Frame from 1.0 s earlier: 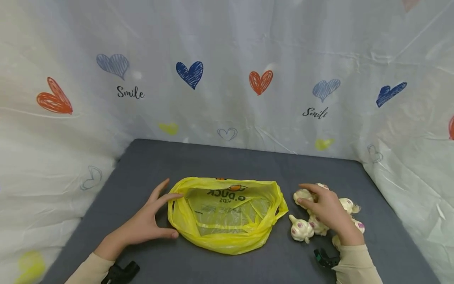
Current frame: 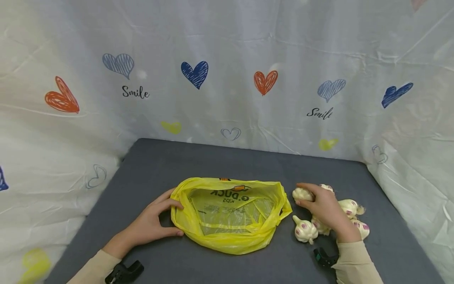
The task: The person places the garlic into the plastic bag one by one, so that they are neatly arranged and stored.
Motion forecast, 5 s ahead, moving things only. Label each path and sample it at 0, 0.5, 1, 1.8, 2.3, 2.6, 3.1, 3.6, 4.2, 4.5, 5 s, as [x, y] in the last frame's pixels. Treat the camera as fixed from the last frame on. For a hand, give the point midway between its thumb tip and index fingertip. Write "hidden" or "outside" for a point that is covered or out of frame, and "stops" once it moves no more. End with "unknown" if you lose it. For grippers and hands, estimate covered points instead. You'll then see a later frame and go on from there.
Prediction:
white garlic bulb with purple marks: [303, 195] [304, 192] [296, 183] [267, 175] [246, 175] [234, 176] [220, 182] [209, 190] [202, 196] [202, 197] [198, 200]
right hand: [295, 193] [297, 189] [287, 180] [258, 173] [238, 173] [225, 175] [210, 183] [200, 190] [195, 196] [194, 198] [192, 202]

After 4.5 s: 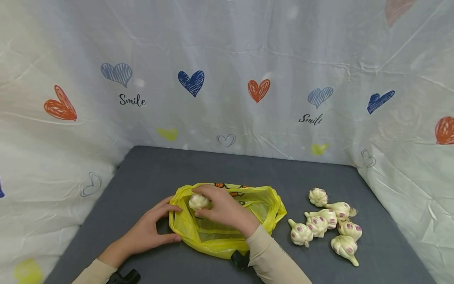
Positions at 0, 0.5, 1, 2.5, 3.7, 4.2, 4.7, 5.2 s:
right hand: [191, 203] [189, 207] [192, 204] [195, 200] [228, 175] [251, 164] [271, 159] [294, 159]

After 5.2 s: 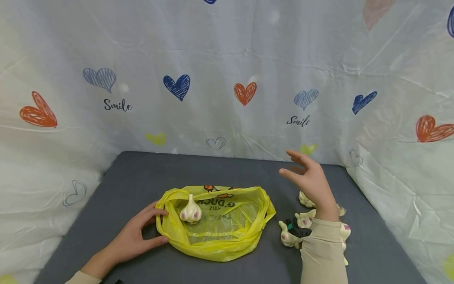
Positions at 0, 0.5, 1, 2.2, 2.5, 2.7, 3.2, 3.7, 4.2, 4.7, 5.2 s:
white garlic bulb with purple marks: [306, 199] [306, 199] [306, 199] [304, 199] [302, 199] [302, 199] [303, 196] [303, 189] [303, 186] [300, 183] [297, 180]
right hand: [282, 160] [293, 167] [296, 177] [295, 190] [295, 193] [295, 193] [297, 189] [297, 182] [296, 179] [293, 175] [289, 172]

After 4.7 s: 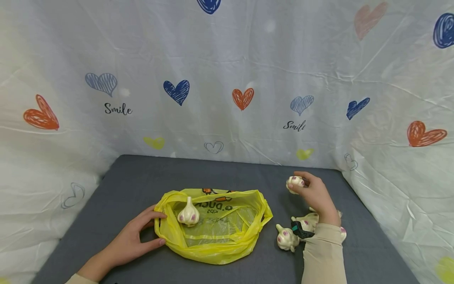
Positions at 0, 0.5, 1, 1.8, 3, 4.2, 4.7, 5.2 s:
white garlic bulb with purple marks: [295, 185] [292, 181] [286, 174] [275, 173] [252, 176] [225, 189] [215, 197] [207, 205]
right hand: [289, 178] [286, 175] [280, 169] [270, 169] [246, 174] [218, 187] [207, 196] [199, 206]

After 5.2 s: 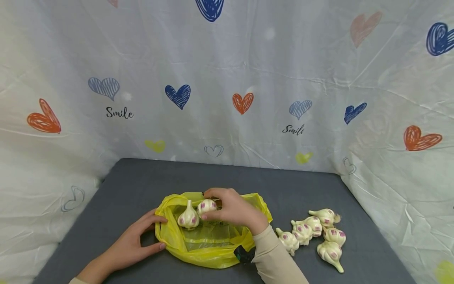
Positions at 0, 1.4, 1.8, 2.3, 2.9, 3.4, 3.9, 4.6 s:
right hand: [199, 208] [196, 217] [195, 214] [199, 204] [211, 196] [246, 189] [270, 191] [302, 195]

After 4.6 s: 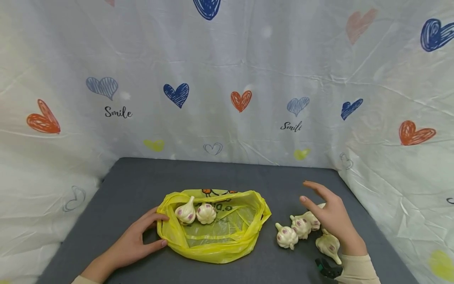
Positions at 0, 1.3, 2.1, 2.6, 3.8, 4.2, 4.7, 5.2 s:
white garlic bulb with purple marks: [323, 207] [323, 207] [324, 210] [323, 210] [323, 206] [321, 203] [314, 198] [297, 191]
right hand: [300, 191] [321, 202] [320, 206] [319, 206] [319, 203] [317, 199] [311, 195] [295, 188]

